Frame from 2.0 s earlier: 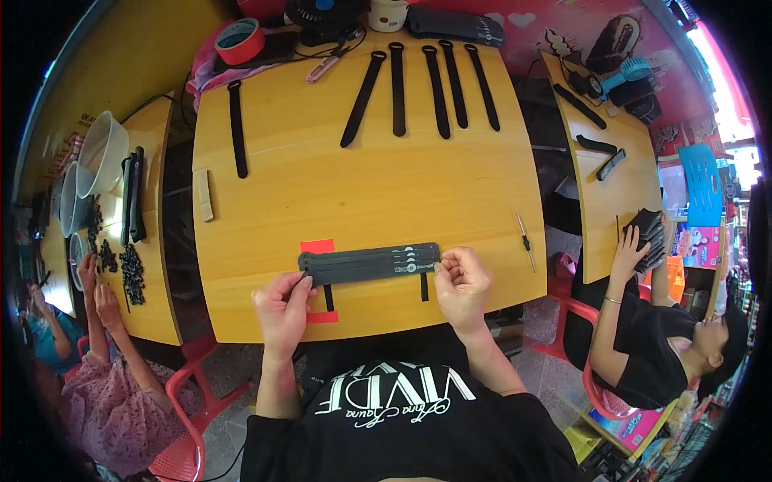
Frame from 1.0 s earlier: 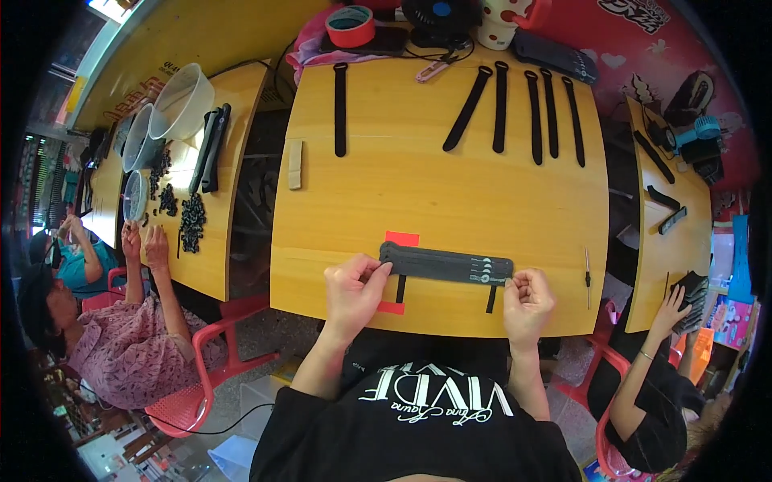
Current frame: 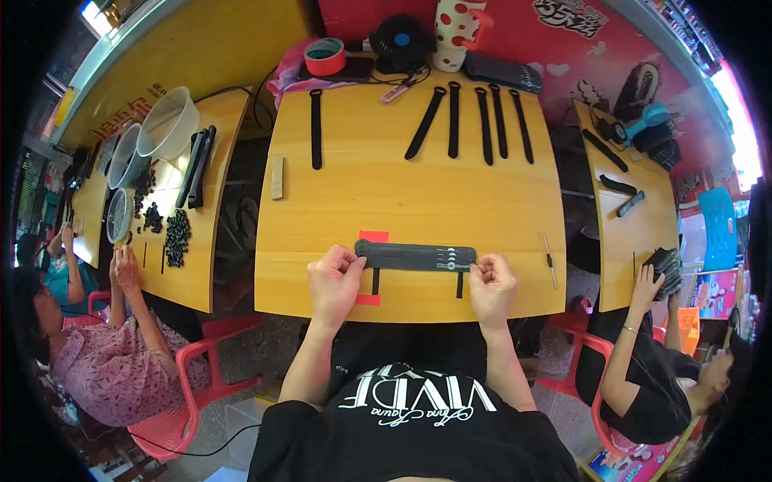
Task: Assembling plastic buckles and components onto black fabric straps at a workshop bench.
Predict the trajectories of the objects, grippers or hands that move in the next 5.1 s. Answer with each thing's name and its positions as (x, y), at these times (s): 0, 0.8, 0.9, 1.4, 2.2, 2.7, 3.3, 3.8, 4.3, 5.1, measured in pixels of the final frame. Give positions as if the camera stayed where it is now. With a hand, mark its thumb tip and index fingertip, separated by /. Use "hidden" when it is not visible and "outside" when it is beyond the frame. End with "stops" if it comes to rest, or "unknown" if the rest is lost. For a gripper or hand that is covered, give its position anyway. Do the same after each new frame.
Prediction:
black fabric strap: (316, 129) (316, 129) (316, 129) (316, 129) (316, 129) (316, 129) (316, 129) (313, 119) (314, 116) (399, 321)
left hand: (361, 259)/(354, 266) (372, 290)/(367, 264) (369, 283)/(366, 262) (362, 283)/(364, 260) (339, 280)/(329, 259) (339, 278)/(330, 260) (362, 278)/(351, 255) (322, 165)/(323, 156) (313, 157)/(315, 150) (368, 301)/(381, 302)
right hand: (475, 267)/(480, 266) (421, 296)/(443, 267) (435, 293)/(460, 266) (437, 288)/(463, 266) (437, 294)/(461, 271) (437, 294)/(457, 273) (450, 291)/(462, 269) (452, 294)/(459, 271) (453, 295)/(458, 274) (462, 321)/(457, 325)

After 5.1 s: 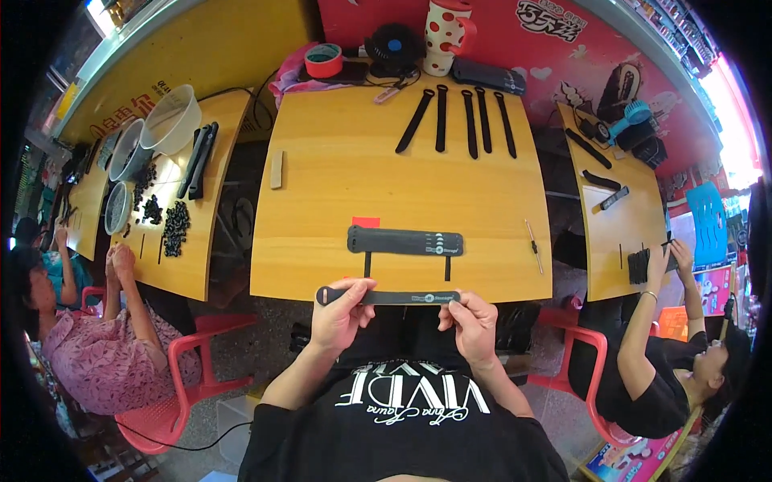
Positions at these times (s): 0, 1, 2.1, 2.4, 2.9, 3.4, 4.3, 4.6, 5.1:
black fabric strap: (390, 298) (404, 266) (405, 255) stops
left hand: (360, 283)/(372, 284) (353, 268)/(353, 265) (346, 263)/(342, 252) (345, 263)/(342, 254) (345, 263)/(342, 255) (344, 262)/(341, 254) (346, 263)/(343, 255) (350, 262)/(346, 255) (353, 259)/(349, 257)
right hand: (451, 304)/(445, 308) (464, 279)/(463, 268) (463, 269)/(469, 257) stops

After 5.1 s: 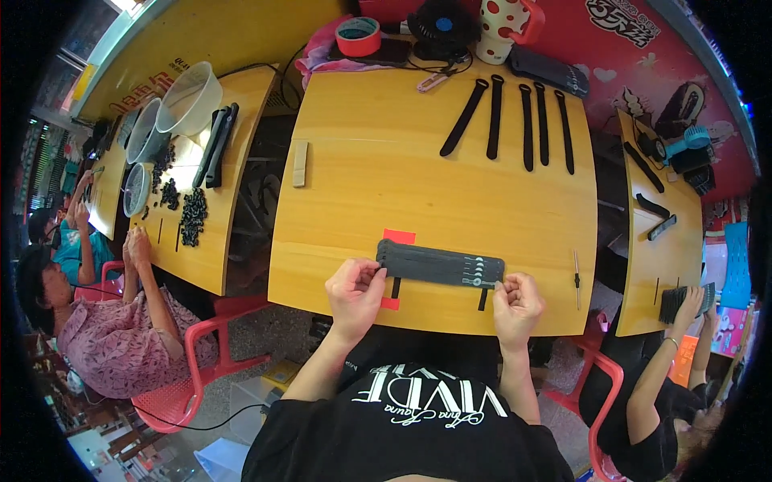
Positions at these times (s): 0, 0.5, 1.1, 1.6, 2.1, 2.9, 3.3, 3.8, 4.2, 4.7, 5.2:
black fabric strap: (464, 118) (464, 118) (464, 118) (464, 118) (464, 110) (401, 327) (424, 337) (438, 299) (438, 284) stops
left hand: (382, 270)/(377, 268) (383, 270)/(378, 269) (384, 265)/(383, 263) (379, 257)/(378, 250) (443, 147)/(438, 143) (423, 354)/(433, 328) (385, 319)/(392, 313) (382, 288)/(386, 280) (378, 275)/(380, 269) (374, 275)/(374, 263) (373, 274)/(372, 263)
right hand: (501, 284)/(507, 279) (500, 285)/(507, 280) (504, 282)/(508, 277) (505, 275)/(506, 273) (509, 279)/(510, 275) (443, 347)/(442, 345) (466, 349)/(465, 351) (497, 304)/(495, 300) (498, 293)/(498, 286) (494, 294)/(500, 291) (495, 291)/(506, 285)

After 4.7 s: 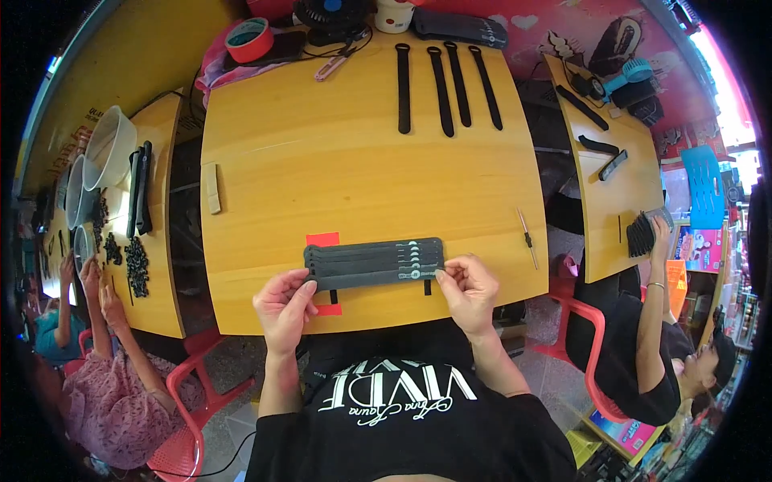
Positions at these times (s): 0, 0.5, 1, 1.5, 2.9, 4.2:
right hand: (441, 273)/(446, 268) (441, 269)/(451, 261) (440, 267)/(450, 261) (441, 266)/(449, 261) (450, 264)/(456, 258) (360, 316)/(366, 283)

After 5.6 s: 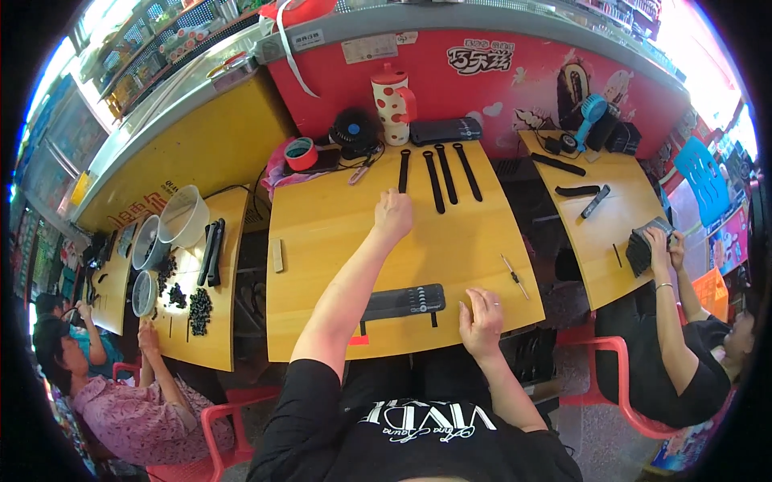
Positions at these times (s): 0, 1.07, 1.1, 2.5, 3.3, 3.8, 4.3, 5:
black fabric strap: (403, 174) (366, 345) (370, 348) (394, 320) stops
left hand: (400, 211)/(400, 205) (367, 333)/(386, 310) (362, 331)/(383, 309) (350, 331)/(348, 319) stops
right hand: (465, 306)/(470, 291) (422, 363)/(417, 359) (425, 368)/(420, 364) (453, 319)/(455, 310) stops

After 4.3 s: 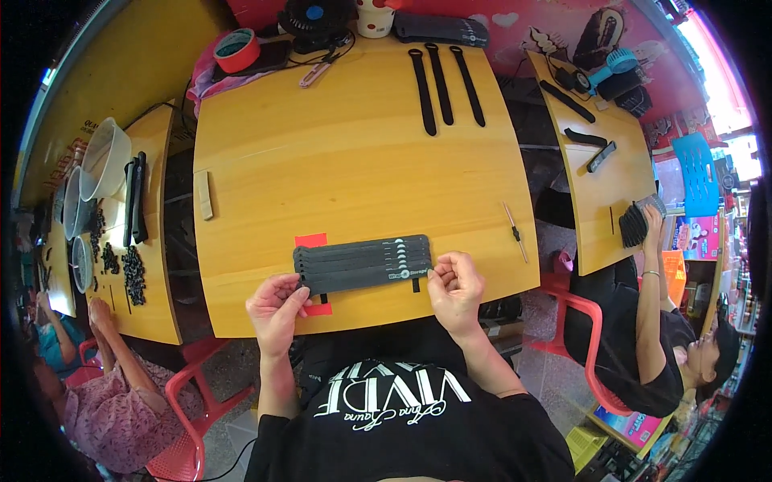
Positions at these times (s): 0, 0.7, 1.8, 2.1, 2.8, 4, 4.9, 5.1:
black fabric strap: (423, 93) (423, 93) (423, 93) (423, 93) (423, 93) (368, 157) (372, 309) (368, 308)
left hand: (303, 290)/(298, 278) (310, 289)/(304, 279) (315, 286)/(298, 269) (314, 282)/(297, 268) (331, 304)/(315, 276) (294, 274)/(284, 260) (322, 315)/(322, 299) (312, 310)/(312, 295)
right hand: (432, 271)/(441, 260) (437, 271)/(443, 260) (440, 272)/(446, 262) (441, 271)/(447, 263) (377, 308)/(384, 281) (411, 192)/(397, 181) (435, 294)/(441, 284) (433, 294)/(435, 287)

